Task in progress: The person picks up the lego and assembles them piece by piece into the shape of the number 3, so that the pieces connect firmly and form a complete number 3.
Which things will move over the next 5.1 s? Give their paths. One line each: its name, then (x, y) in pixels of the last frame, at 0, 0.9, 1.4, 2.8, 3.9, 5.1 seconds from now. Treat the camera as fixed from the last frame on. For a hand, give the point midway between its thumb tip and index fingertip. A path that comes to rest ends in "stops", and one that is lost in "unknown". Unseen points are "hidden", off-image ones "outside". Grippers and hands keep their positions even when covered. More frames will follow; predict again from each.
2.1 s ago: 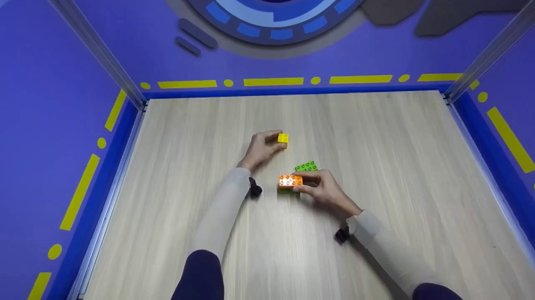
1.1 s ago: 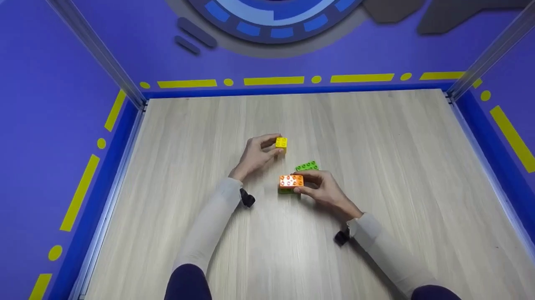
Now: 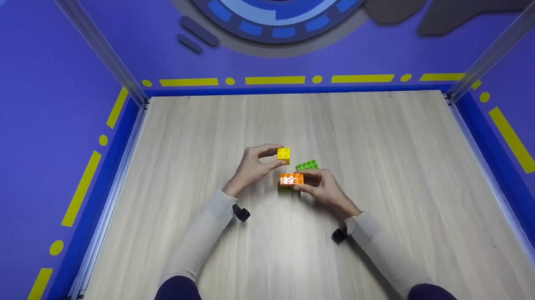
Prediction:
yellow square brick: (283, 154) (290, 163) (293, 167) (298, 173) stops
left hand: (287, 158) (294, 167) (297, 172) (302, 178) stops

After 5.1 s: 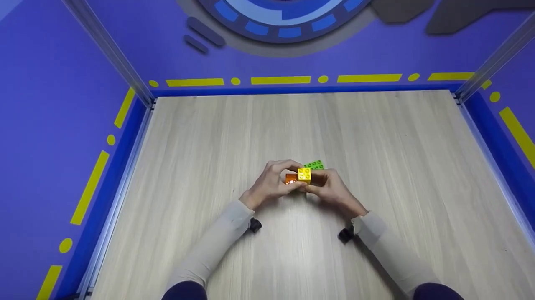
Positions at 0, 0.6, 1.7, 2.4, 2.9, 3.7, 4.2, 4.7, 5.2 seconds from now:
left hand: (308, 181) (305, 181) (297, 183) stops
right hand: (303, 184) (302, 185) (302, 184) (315, 175) (316, 167) (313, 171) (313, 171) (314, 169) (316, 164)

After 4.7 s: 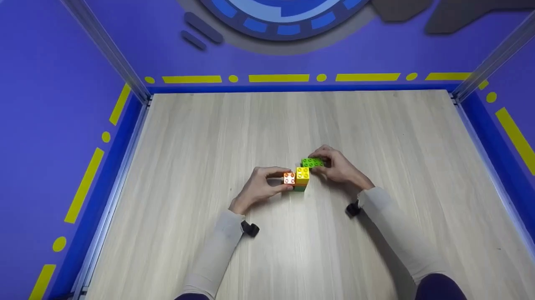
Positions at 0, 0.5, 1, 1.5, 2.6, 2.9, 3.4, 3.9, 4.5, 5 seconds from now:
lime green flat plate: (312, 163) (313, 158) (314, 155) (311, 153) (302, 163) (300, 164) (297, 168) (296, 171) stops
right hand: (312, 167) (314, 163) (315, 160) (312, 159) (303, 168) (301, 171) (298, 174) stops

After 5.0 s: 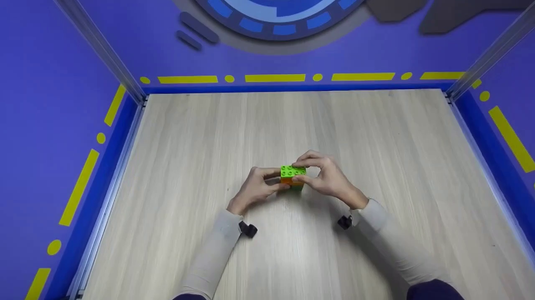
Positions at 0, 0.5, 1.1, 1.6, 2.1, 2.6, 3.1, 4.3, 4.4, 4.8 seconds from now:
lime green flat plate: (293, 172) (293, 171) (293, 171) (294, 171) (294, 171) (294, 171) (295, 171) (298, 152) (298, 150) (298, 146)
left hand: (293, 182) (293, 182) (292, 182) (292, 182) (293, 183) (292, 183) (293, 183) (292, 173) stops
right hand: (295, 177) (295, 176) (296, 177) (297, 176) (302, 174) (304, 181) (303, 181) (307, 171) stops

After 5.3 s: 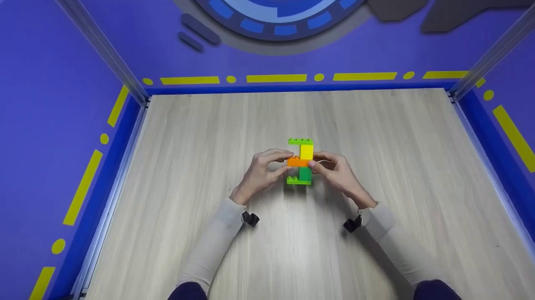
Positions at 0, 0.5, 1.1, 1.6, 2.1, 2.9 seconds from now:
yellow square brick: (307, 152) (305, 144) (304, 140) (303, 137) (302, 141) (300, 145)
lime green flat plate: (301, 142) (298, 134) (298, 133) (297, 130) (297, 134) (295, 139)
orange and green brick stack: (300, 170) (300, 163) (300, 159) (298, 153) (298, 157) (297, 161)
left hand: (296, 166) (296, 158) (296, 155) (295, 150) (294, 152) (293, 156)
right hand: (311, 163) (312, 154) (311, 149) (310, 145) (308, 149) (308, 153)

